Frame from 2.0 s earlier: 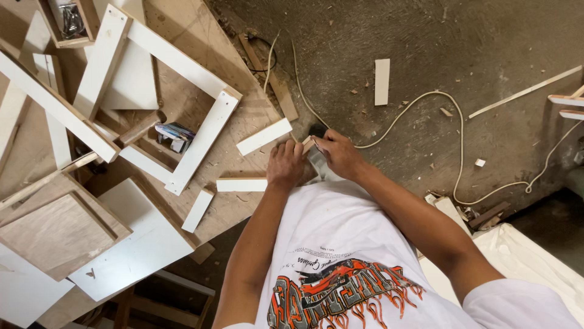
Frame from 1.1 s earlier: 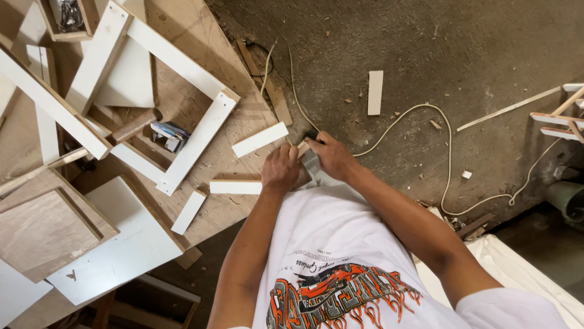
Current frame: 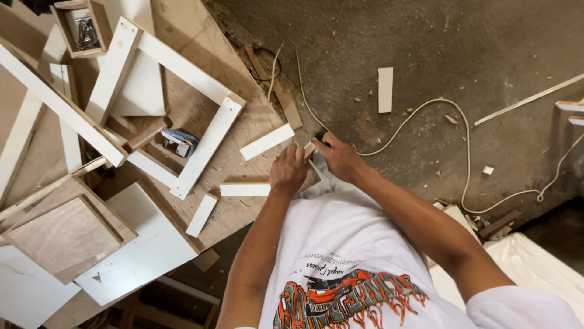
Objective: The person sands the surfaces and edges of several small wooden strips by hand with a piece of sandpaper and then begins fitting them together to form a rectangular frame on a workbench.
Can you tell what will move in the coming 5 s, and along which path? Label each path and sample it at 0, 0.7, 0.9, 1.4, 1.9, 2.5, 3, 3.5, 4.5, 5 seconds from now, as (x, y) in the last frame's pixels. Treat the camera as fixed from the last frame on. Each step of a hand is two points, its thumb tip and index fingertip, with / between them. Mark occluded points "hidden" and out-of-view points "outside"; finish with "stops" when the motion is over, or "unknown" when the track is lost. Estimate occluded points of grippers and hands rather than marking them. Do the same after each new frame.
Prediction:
small white-faced wooden strip: (305, 152) (304, 146) (295, 166) (294, 231) (243, 300) (212, 313) (194, 305) (198, 306) (269, 215) (309, 174)
folded reddish-brown sandpaper: (316, 142) (334, 118) (349, 129) (313, 206) (276, 287) (251, 306) (258, 287) (268, 271) (324, 214) (348, 170)
left hand: (308, 158)/(300, 152) (307, 153)/(300, 149) (304, 166)/(292, 159) (298, 239)/(283, 224) (250, 319)/(235, 282) (234, 316)/(213, 304) (216, 310)/(181, 293) (211, 321)/(197, 284) (261, 225)/(248, 206) (303, 187)/(299, 177)
right hand: (327, 151)/(313, 137) (339, 125)/(332, 115) (351, 130)/(348, 115) (314, 212)/(307, 201) (275, 297)/(267, 268) (250, 309)/(257, 297) (257, 281)/(259, 274) (266, 273)/(267, 247) (309, 227)/(312, 219) (341, 174)/(336, 163)

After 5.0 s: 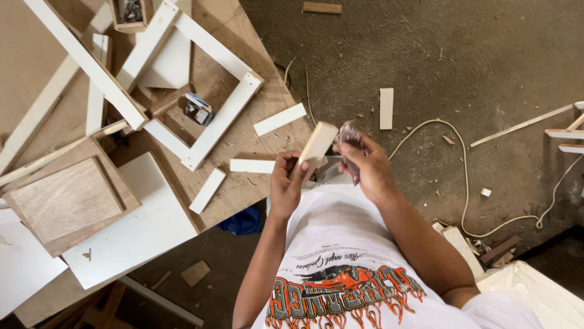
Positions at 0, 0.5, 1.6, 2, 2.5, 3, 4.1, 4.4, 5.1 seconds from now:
small white-faced wooden strip: (314, 152) (330, 152) (307, 164) (269, 184) (232, 206) (219, 209) (209, 214) (206, 228) (210, 226)
folded reddish-brown sandpaper: (349, 146) (367, 125) (322, 163) (270, 169) (230, 184) (219, 211) (253, 168) (249, 185) (224, 210)
left hand: (307, 163)/(304, 155) (325, 172)/(319, 152) (287, 169)/(310, 164) (250, 190)/(267, 198) (216, 209)/(231, 219) (201, 214)/(222, 214) (193, 233)/(203, 207) (212, 259)/(200, 223) (212, 246)/(208, 218)
right hand: (344, 147)/(340, 141) (351, 135)/(353, 124) (318, 165)/(313, 160) (270, 183)/(260, 173) (237, 199)/(221, 184) (218, 220)/(204, 207) (254, 172)/(250, 158) (240, 192)/(244, 173) (229, 213)/(217, 208)

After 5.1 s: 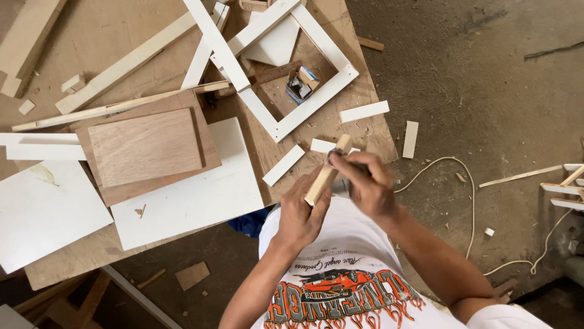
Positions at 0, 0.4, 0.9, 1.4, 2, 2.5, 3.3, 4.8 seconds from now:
small white-faced wooden strip: (328, 170) (331, 165) (333, 166) (332, 152) (352, 145) (382, 125) (417, 100) (426, 108)
folded reddish-brown sandpaper: (337, 159) (347, 151) (346, 140) (327, 169) (345, 162) (374, 147) (400, 111) (425, 86)
left hand: (330, 188)/(323, 164) (333, 191)/(325, 160) (334, 189)/(329, 160) (330, 186)/(322, 148) (348, 178)/(340, 139) (371, 166)/(366, 130) (397, 139)/(395, 105) (411, 135)/(405, 117)
right hand: (338, 165)/(335, 154) (346, 159)/(343, 146) (359, 150)/(348, 136) (338, 182)/(329, 168) (359, 176)/(348, 162) (384, 152)/(373, 144) (406, 114)/(397, 105) (432, 92)/(420, 78)

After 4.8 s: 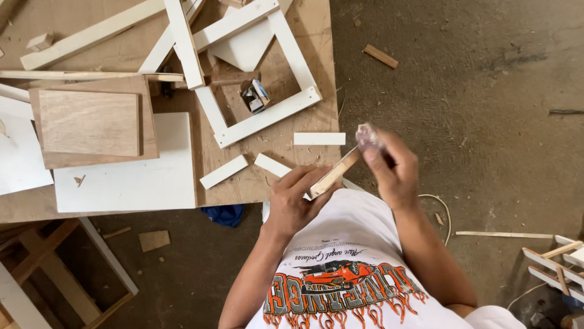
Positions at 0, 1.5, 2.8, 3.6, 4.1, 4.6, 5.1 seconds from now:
small white-faced wooden strip: (336, 172) (229, 165) (200, 151) stops
small white-faced wooden strip: (275, 166) (277, 162) (290, 155) (317, 148) (316, 151) (315, 151) (313, 155)
folded reddish-brown sandpaper: (368, 140) (293, 166) (339, 176) (336, 149) (335, 153) (327, 146) (327, 151)
left hand: (335, 187)/(330, 168) (234, 173)/(228, 153) (286, 165)/(289, 148) (315, 155)/(318, 140) (313, 159)/(311, 150) (312, 161)/(310, 151) (308, 162)/(308, 154)
right hand: (370, 150)/(367, 128) (284, 177)/(295, 155) (324, 176)/(329, 173) (339, 157)/(338, 147) (335, 163)/(331, 152) (330, 158)/(327, 143) (330, 161)/(326, 146)

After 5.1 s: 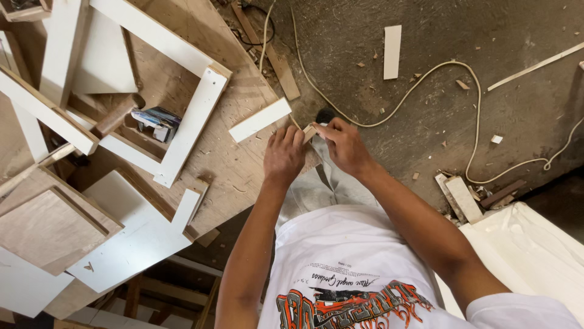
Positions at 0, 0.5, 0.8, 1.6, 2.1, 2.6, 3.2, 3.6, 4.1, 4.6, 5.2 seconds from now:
small white-faced wooden strip: (306, 134) (306, 134) (305, 134) (305, 134) (307, 133) (307, 131) (298, 131) (272, 178) (279, 219) (296, 166) (302, 126)
folded reddish-brown sandpaper: (318, 126) (317, 127) (318, 129) (316, 125) (318, 125) (320, 123) (343, 121) (333, 167) (314, 203) (337, 150) (319, 123)
left hand: (305, 145)/(300, 137) (305, 145)/(301, 136) (305, 146)/(300, 138) (303, 145)/(300, 137) (306, 143)/(301, 137) (309, 143)/(302, 135) (304, 137)/(296, 136) (256, 187)/(231, 177) (280, 231)/(270, 214) (296, 173)/(294, 155) (295, 134)/(296, 121)
right hand: (327, 135)/(314, 123) (327, 138)/(313, 124) (325, 138)/(313, 124) (323, 132)/(310, 120) (327, 134)/(312, 121) (329, 135)/(314, 121) (345, 125)/(342, 112) (336, 194)/(323, 148) (302, 223)/(303, 202) (328, 155)/(333, 137) (316, 127)/(309, 116)

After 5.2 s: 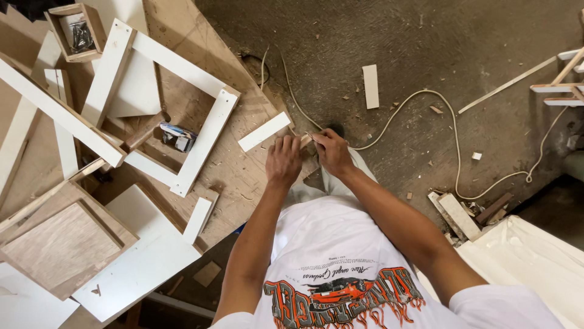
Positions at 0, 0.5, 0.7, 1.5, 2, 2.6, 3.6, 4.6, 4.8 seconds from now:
small white-faced wooden strip: (303, 143) (305, 143) (304, 141) (305, 142) (305, 141) (309, 142) (291, 189) (200, 232) (205, 217)
folded reddish-brown sandpaper: (318, 138) (317, 137) (316, 134) (317, 138) (317, 135) (321, 136) (342, 148) (254, 213) (267, 209)
left hand: (298, 150)/(298, 138) (299, 153)/(298, 147) (298, 151)/(297, 145) (301, 153)/(299, 146) (300, 152)/(299, 145) (304, 153)/(303, 147) (295, 194)/(285, 184) (200, 246)/(174, 219) (211, 231)/(181, 199)
right hand: (316, 142)/(310, 133) (319, 141)/(309, 133) (319, 142)/(309, 133) (319, 143)/(311, 135) (325, 138)/(312, 127) (327, 143)/(316, 135) (341, 155)/(336, 138) (253, 237)/(250, 195) (254, 233)/(258, 198)

